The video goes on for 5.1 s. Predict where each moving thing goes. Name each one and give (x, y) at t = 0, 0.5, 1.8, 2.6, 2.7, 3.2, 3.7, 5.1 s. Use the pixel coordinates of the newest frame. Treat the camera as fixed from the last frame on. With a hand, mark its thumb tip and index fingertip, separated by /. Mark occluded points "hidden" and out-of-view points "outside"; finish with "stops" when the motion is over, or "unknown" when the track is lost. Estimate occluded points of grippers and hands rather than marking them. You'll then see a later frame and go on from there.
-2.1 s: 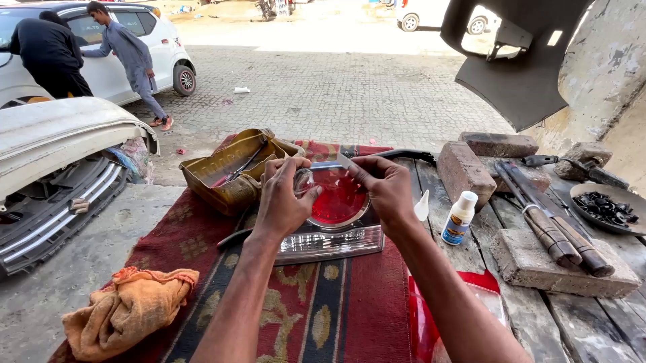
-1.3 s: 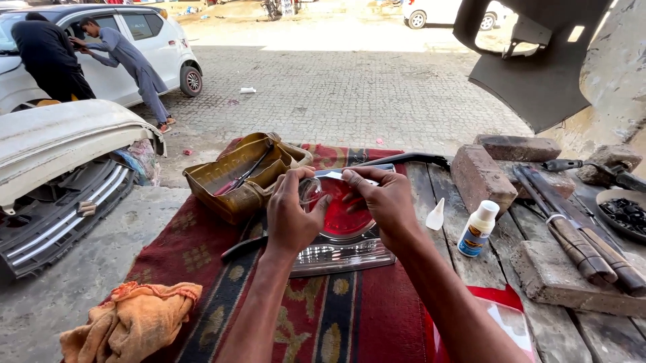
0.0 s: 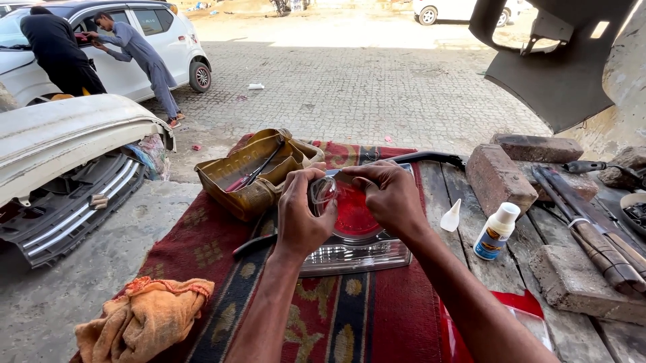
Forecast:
right hand: (356, 178)/(341, 170) (367, 176)/(344, 173) (368, 166)/(344, 169) (346, 161)/(329, 165) (342, 160)/(325, 167) (344, 164)/(325, 168) (360, 170)/(338, 174) (350, 182)/(339, 177)

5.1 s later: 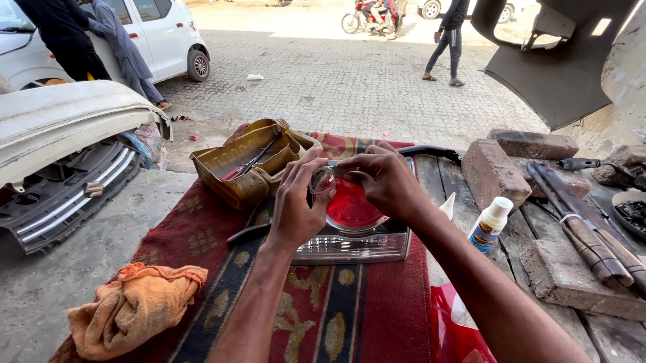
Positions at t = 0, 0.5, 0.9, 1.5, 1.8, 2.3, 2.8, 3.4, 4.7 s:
flat metal cutter blade: (340, 168) (340, 172) (340, 173) (346, 182) (347, 181) (345, 179) (346, 180) (345, 184) (349, 186)
right hand: (348, 174)/(337, 168) (351, 176)/(334, 175) (351, 176)/(333, 172) (352, 189)/(340, 175) (356, 194)/(343, 175) (354, 182)/(338, 172) (356, 182)/(337, 173) (349, 192)/(338, 179) (363, 191)/(342, 178)

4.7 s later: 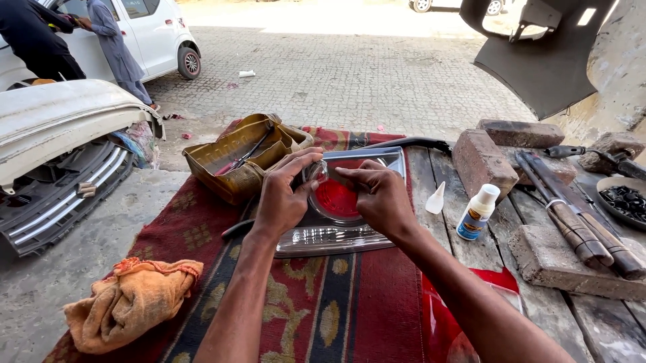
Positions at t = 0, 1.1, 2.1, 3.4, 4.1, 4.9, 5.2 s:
car tail light with round red lens: (337, 202) (338, 202) (341, 200) (311, 195) (313, 198) stops
flat metal cutter blade: (340, 176) (339, 179) (362, 165) (391, 158) (360, 167) stops
small clear plastic lens piece: (316, 172) (314, 170) (334, 156) (347, 181) (351, 186) stops
left hand: (321, 184)/(323, 157) (335, 182)/(308, 152) (345, 160)/(320, 162) (344, 191)/(331, 156) (348, 195)/(340, 163) (351, 194)/(344, 162) (355, 194)/(346, 159)
right hand: (354, 181)/(333, 169) (345, 187)/(332, 172) (372, 175)/(367, 175) (399, 166)/(394, 156) (373, 164)/(355, 160) (374, 165)/(353, 165) (371, 165)/(355, 156)

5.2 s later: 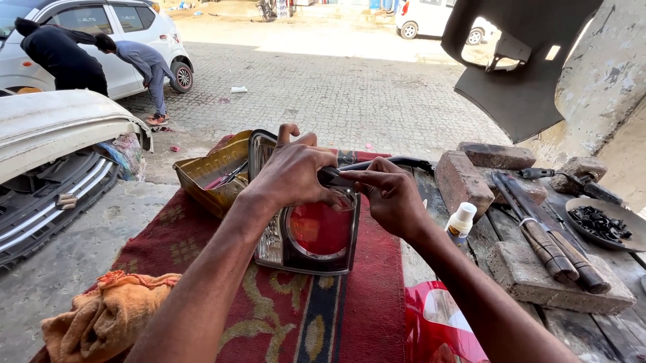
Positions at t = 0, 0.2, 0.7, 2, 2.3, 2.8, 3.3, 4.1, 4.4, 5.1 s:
car tail light with round red lens: (306, 212) (306, 212) (306, 212) (305, 213) (306, 213) (305, 213) (301, 210) (331, 218) (321, 222) (338, 216)
flat metal cutter blade: (345, 180) (354, 185) (355, 188) (345, 189) (354, 193) (361, 211) (345, 203) hidden hidden hidden
small clear plastic lens piece: (341, 201) (342, 200) (343, 201) (342, 205) (343, 205) (342, 203) (336, 196) (328, 172) (311, 177) (322, 190)
left hand: (342, 209)/(335, 175) (343, 211)/(335, 176) (343, 210)/(340, 175) (342, 218)/(338, 180) (344, 216)/(340, 178) (343, 217)/(340, 179) (337, 220)/(350, 179) (337, 190)/(323, 152) (324, 192)/(318, 162) (328, 195)/(330, 176)
right hand: (358, 182)/(343, 173) (366, 188)/(352, 178) (365, 191)/(354, 183) (362, 189)/(343, 186) (369, 195)/(352, 191) (380, 206)/(360, 207) (353, 210)/(351, 194) (353, 162)/(341, 158) (335, 169)/(320, 167) (347, 192)/(333, 183)

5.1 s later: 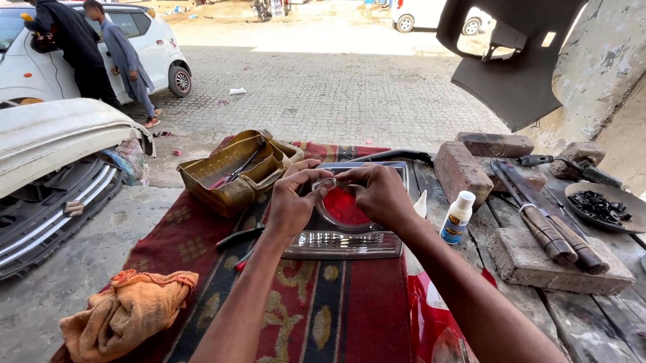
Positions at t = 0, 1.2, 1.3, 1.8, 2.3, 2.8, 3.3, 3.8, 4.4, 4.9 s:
small clear plastic lens piece: (324, 187) (315, 186) (317, 187) (323, 182) (328, 184) (324, 185) (329, 174) (331, 171) (333, 174) (337, 173)
left hand: (330, 191)/(331, 173) (312, 182)/(315, 180) (316, 182)/(318, 179) (316, 176)/(319, 173) (330, 182)/(328, 179) (319, 185)/(324, 179) (327, 185)/(323, 173) (326, 177)/(318, 174) (329, 174)/(329, 166) (307, 161)/(310, 156)
right hand: (349, 187)/(334, 179) (342, 219)/(333, 214) (349, 184)/(340, 173) (325, 189)/(325, 185) (331, 192)/(327, 186) (332, 189)/(328, 183) (333, 180)/(330, 180) (335, 180)/(333, 182) (335, 182)/(332, 180) (344, 173)/(341, 174)

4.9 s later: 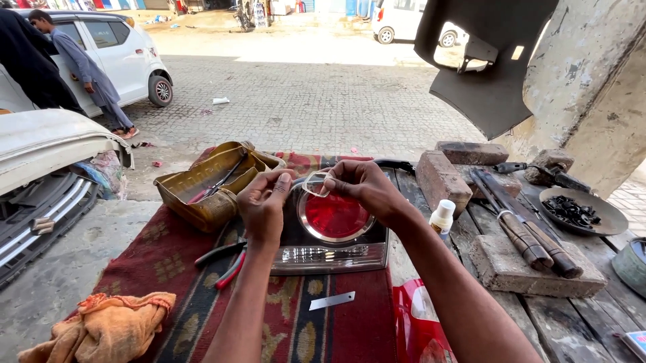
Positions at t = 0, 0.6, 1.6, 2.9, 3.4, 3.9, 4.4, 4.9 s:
car tail light with round red lens: (327, 223) (335, 225) (337, 228) (341, 224) (337, 231) (337, 232) (339, 234) (339, 227)
small clear plastic lens piece: (317, 184) (343, 164) (337, 183) (363, 294) stops
left hand: (287, 172)/(290, 167) (312, 190)/(308, 181) (348, 151)/(353, 162) (335, 162)/(341, 173) (330, 193)/(322, 191) (456, 360)/(483, 300) (368, 229)/(372, 192) (328, 179)/(320, 193)
right hand: (324, 183)/(321, 184) (348, 159)/(345, 155) (335, 178)/(338, 168) unknown

